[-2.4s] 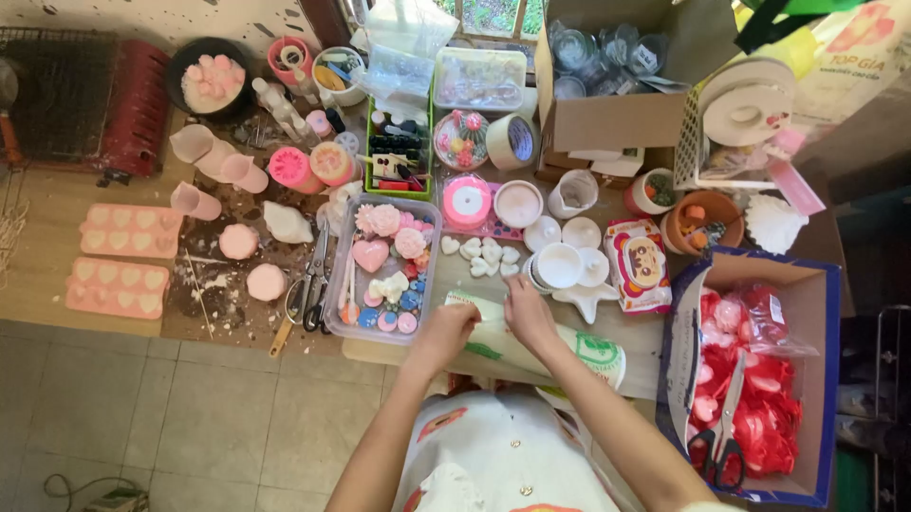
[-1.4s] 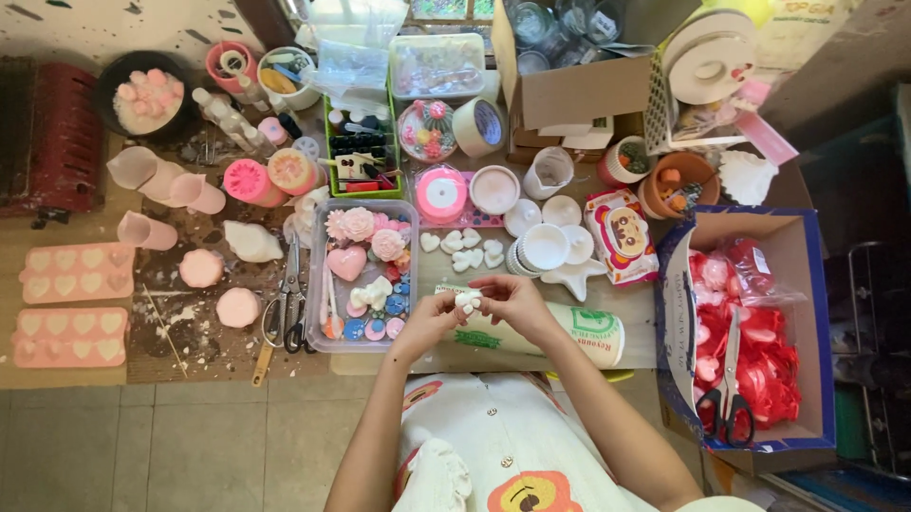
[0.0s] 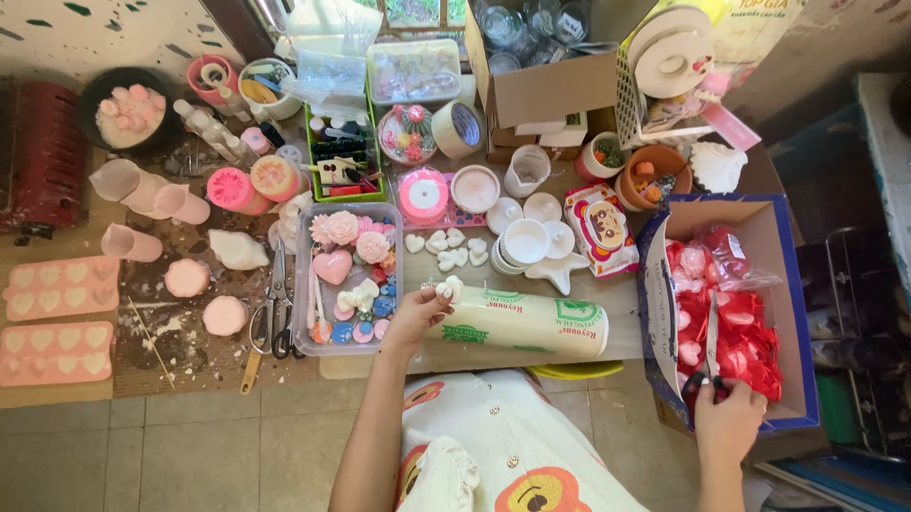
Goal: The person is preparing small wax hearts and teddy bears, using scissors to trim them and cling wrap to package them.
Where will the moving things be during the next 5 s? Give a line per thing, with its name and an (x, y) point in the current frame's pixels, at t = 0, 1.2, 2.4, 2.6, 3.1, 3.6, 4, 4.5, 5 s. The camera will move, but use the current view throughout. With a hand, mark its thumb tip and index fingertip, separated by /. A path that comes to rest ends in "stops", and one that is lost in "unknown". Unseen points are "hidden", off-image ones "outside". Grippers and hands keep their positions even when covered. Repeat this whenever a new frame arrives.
large black-handled scissors: (710, 361) (491, 334) (491, 334) (494, 329) (483, 331) (478, 331) (477, 328) (473, 335) (532, 328)
white wax teddy bear: (450, 290) (448, 275) (450, 271) (448, 269) (446, 267) (444, 266) (443, 263) (442, 265) (468, 287)
left hand: (449, 293)/(455, 294) (451, 278)/(455, 284) (452, 278)/(457, 283) (447, 273)/(453, 278) (444, 272)/(448, 277) (436, 273)/(447, 278) (441, 272)/(455, 281) (438, 273)/(452, 282) (469, 297)/(472, 299)
right hand: (709, 384)/(728, 390) (495, 350)/(501, 359) (495, 350)/(502, 363) (499, 347)/(503, 358) (487, 356)/(504, 360) (481, 362)/(508, 359) (479, 359)/(502, 357) (473, 362)/(498, 363) (550, 346)/(550, 367)

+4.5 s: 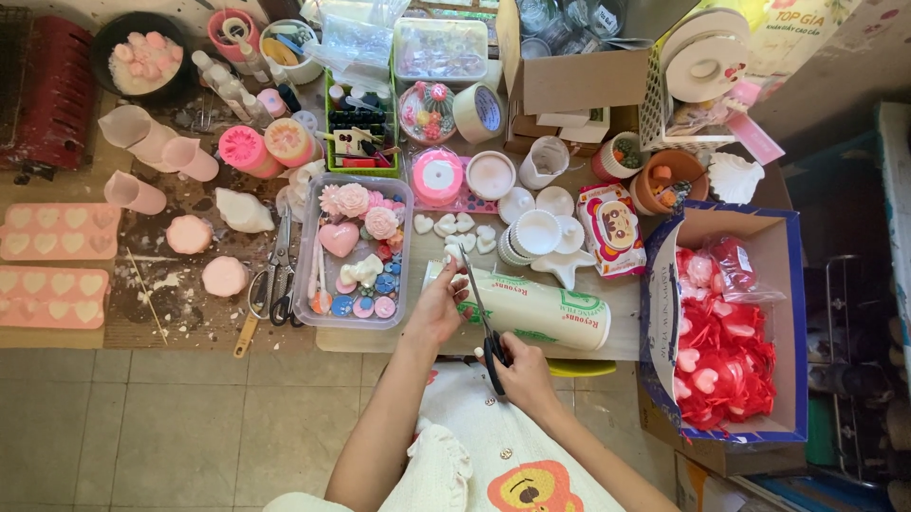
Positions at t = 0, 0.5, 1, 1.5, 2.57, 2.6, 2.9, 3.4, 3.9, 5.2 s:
large black-handled scissors: (485, 327) (546, 325) (541, 331) (534, 334) (565, 338) (565, 338) (703, 319) (719, 337) stops
white wax teddy bear: (454, 252) (480, 277) (486, 281) (486, 281) (485, 294) (486, 294) (482, 290) (483, 287) (496, 252) (458, 271)
left hand: (449, 260)/(462, 271) (480, 287)/(481, 290) (486, 290)/(489, 289) (486, 289)/(491, 285) (483, 306)/(486, 298) (483, 305)/(485, 298) (480, 301)/(480, 293) (483, 298)/(482, 294) (460, 295)/(460, 273) (453, 261)/(458, 241)
right hand: (479, 353)/(503, 356) (558, 344)/(555, 365) (556, 351)/(554, 369) (537, 360)/(544, 369) (579, 361)/(583, 363) (580, 361)/(583, 363) (685, 335)/(698, 342) (596, 301)/(595, 287) (497, 259)/(497, 258) (459, 286)/(458, 256)

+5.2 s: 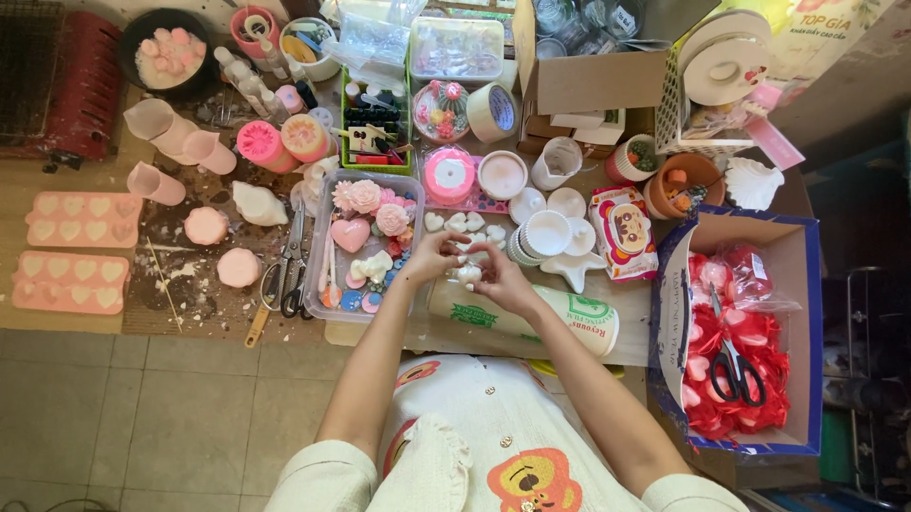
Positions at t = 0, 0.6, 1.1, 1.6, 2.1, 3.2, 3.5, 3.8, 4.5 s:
large black-handled scissors: (727, 347) (727, 347) (727, 347) (727, 347) (735, 347) outside outside outside (557, 355)
left hand: (462, 262)/(469, 242) (466, 287)/(470, 263) (461, 288)/(468, 276) (470, 288)/(476, 281) (465, 282)/(467, 276) (476, 268)/(481, 261) (474, 265)/(481, 259) (477, 265)/(484, 259) (475, 280)/(483, 268)
right hand: (468, 287)/(467, 257) (472, 288)/(470, 276) (467, 294)/(476, 286) (488, 308)/(484, 285) (703, 342)/(711, 335) outside outside outside (578, 356)/(548, 400)

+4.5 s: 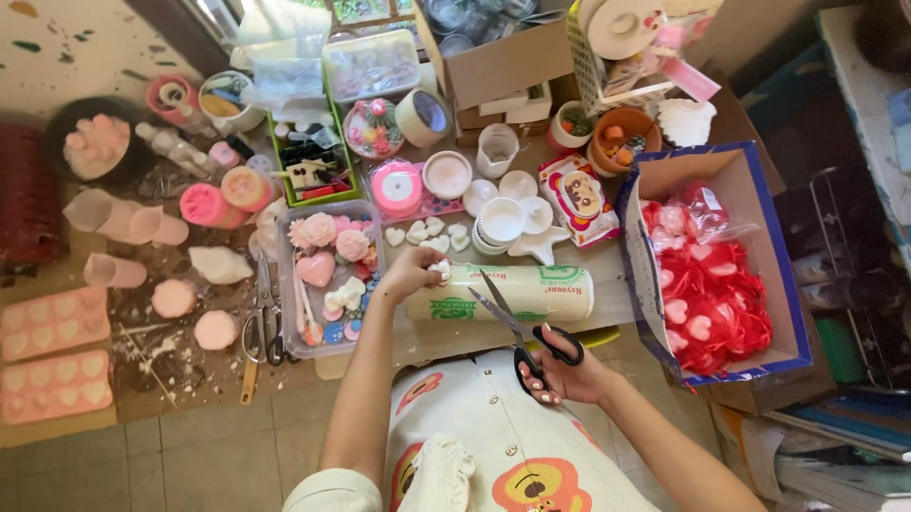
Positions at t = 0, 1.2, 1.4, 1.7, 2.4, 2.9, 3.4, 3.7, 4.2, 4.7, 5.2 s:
large black-handled scissors: (521, 330) (504, 298) (478, 299) (538, 296) (799, 308) (799, 308) (799, 308) hidden hidden hidden hidden
white wax teddy bear: (440, 269) (437, 267) (437, 263) (420, 204) (609, 204) (621, 173) (675, 194) (670, 208) (670, 218) (684, 235) (675, 245)
left hand: (443, 277)/(449, 264) (439, 277)/(442, 262) (441, 273)/(443, 257) (416, 203)/(410, 191) (596, 200)/(599, 191) (603, 169)/(596, 157) (666, 193)/(657, 179) (659, 210)/(655, 187) (668, 225)/(667, 198) (678, 237)/(672, 220) (683, 250)/(675, 223)
right hand: (548, 325)/(530, 375) (530, 316)/(536, 286) (498, 319)/(506, 298) (547, 323)/(553, 304) (631, 282)/(633, 249) (794, 270)/(789, 270) (741, 231)/(730, 210) (703, 221)/(710, 218) (682, 218)/(682, 211) (709, 227)/(697, 199) (731, 243)/(711, 224)

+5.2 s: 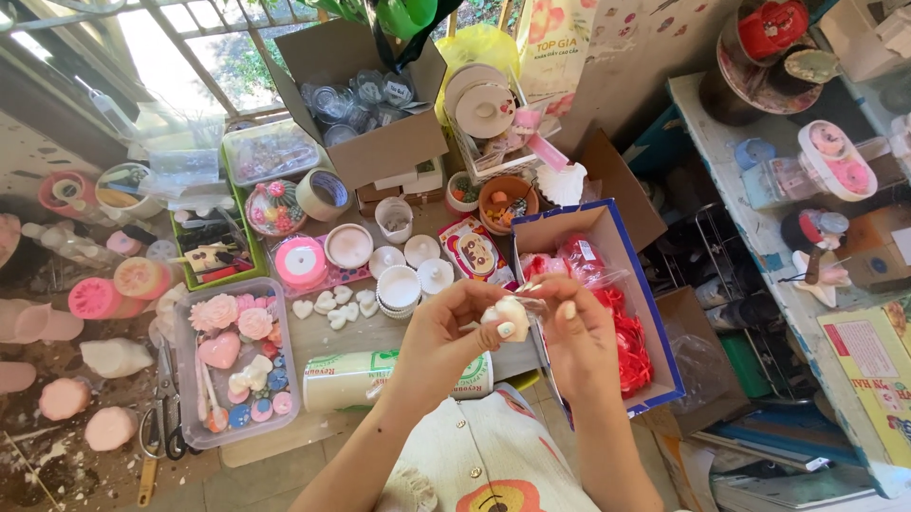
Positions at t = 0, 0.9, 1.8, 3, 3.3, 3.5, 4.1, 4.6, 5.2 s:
white wax teddy bear: (508, 319) (513, 325) (524, 391) (488, 340) (490, 342) (492, 345) (487, 343) (494, 365) (502, 367)
left hand: (507, 326)/(506, 299) (512, 339)/(515, 311) (501, 404)/(521, 365) (476, 342)/(492, 308) (475, 350)/(501, 315) (473, 359)/(505, 321) (474, 346)/(497, 322) (477, 365)/(499, 345) (487, 367)/(499, 349)
right hand: (552, 313)/(542, 294) (535, 307)/(530, 304) (577, 347)/(558, 331) (543, 353)/(540, 332) (524, 371)/(514, 342) (518, 367)/(518, 345) (516, 361)/(507, 337) (517, 346)/(528, 341) (522, 385)/(528, 367)

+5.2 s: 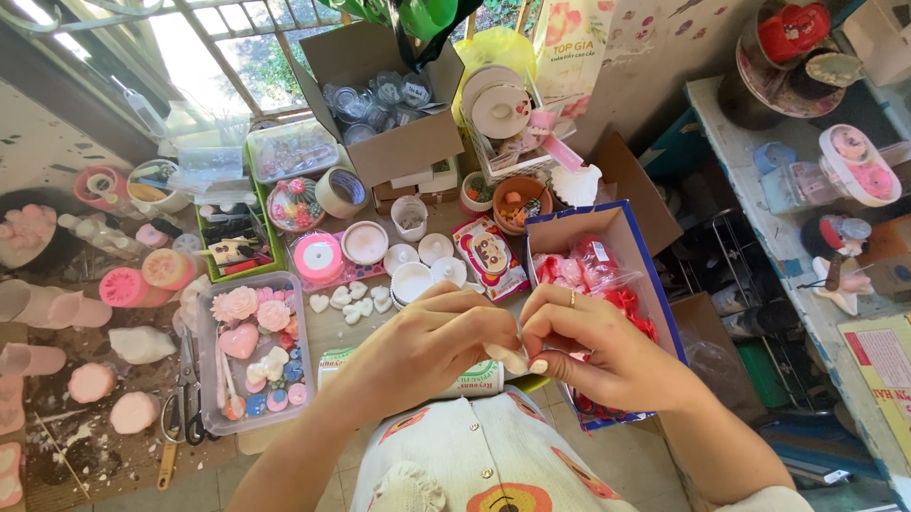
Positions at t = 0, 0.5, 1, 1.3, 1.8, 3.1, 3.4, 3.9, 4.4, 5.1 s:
white wax teddy bear: (508, 358) (511, 348) (518, 296) (517, 317) (518, 288) (454, 339) (328, 328) (267, 371) stops
roll of cling wrap with green print: (413, 375) (413, 375) (413, 375) (413, 375) (413, 375) (413, 375) (413, 375) (433, 382) (415, 373) (411, 374)
left hand: (494, 358)/(505, 339) (493, 349)/(523, 315) (485, 285)/(512, 289) (498, 306)/(517, 302) (508, 301)/(506, 277) (451, 346)/(463, 323) (338, 331)/(335, 325) (280, 369)/(257, 363) (389, 382)/(388, 372) (381, 357)/(382, 354)
right hand: (527, 377)/(534, 360) (522, 336)/(505, 324) (528, 306)/(558, 261) (523, 319)/(536, 289) (520, 302)/(546, 288) (474, 314)/(454, 322) (448, 320)/(439, 324) (505, 374)/(512, 380) (498, 353)/(502, 359) (389, 366)/(396, 362)

